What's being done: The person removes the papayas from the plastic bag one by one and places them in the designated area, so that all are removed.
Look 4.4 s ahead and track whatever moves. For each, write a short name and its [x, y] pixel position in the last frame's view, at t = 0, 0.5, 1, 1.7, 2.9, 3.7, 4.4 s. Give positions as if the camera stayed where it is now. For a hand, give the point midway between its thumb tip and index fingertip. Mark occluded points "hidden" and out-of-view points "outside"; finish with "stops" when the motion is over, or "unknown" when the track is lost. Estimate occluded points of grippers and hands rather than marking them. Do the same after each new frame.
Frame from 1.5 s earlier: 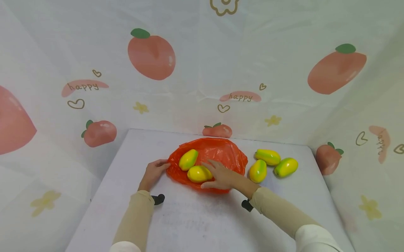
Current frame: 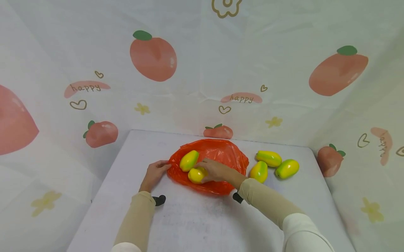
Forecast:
yellow-green papaya: [201, 175] [200, 174] [201, 172] [210, 166] [233, 164] [255, 166] [270, 168]
right hand: [195, 176] [194, 175] [196, 172] [205, 167] [230, 165] [253, 166] [271, 168]

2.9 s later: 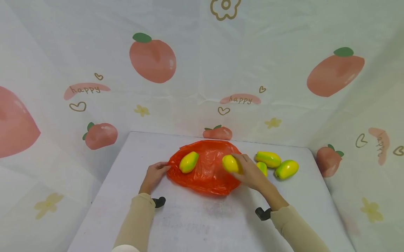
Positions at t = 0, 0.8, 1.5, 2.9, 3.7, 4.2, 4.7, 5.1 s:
yellow-green papaya: [232, 165] [254, 167] [270, 169] [271, 180] stops
right hand: [230, 165] [253, 166] [270, 169] [272, 177] [273, 170] [263, 168] [251, 166] [239, 165]

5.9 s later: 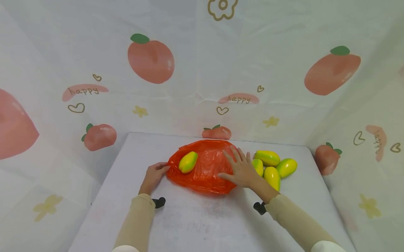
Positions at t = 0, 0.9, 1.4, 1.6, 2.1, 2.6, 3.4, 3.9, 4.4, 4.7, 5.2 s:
yellow-green papaya: [188, 162] [188, 162] [188, 162] [188, 162] [188, 162] [187, 163] [191, 165] [194, 164] [200, 165] [204, 163] [212, 162]
right hand: [219, 163] [202, 163] [193, 164] [190, 165] [186, 165] [183, 167] [185, 169] [188, 168] [194, 168] [198, 166] [206, 165]

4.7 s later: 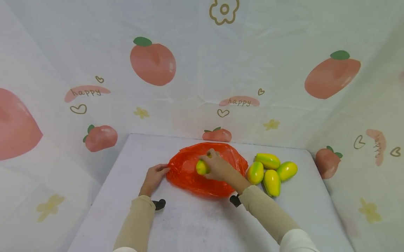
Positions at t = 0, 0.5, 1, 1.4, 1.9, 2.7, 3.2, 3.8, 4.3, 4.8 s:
yellow-green papaya: [205, 165] [212, 164] [225, 163] [236, 163] [247, 163] [266, 166] [281, 170] [290, 175] [292, 182] [294, 188]
right hand: [199, 168] [207, 167] [219, 166] [230, 165] [242, 166] [265, 168] [280, 171] [289, 179] [291, 184] [291, 189]

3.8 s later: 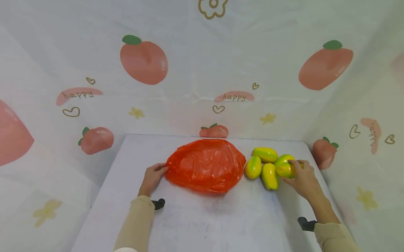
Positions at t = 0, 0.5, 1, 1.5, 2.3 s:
yellow-green papaya: [287, 169] [290, 175] [292, 180] stops
right hand: [286, 172] [288, 177] [289, 182] stops

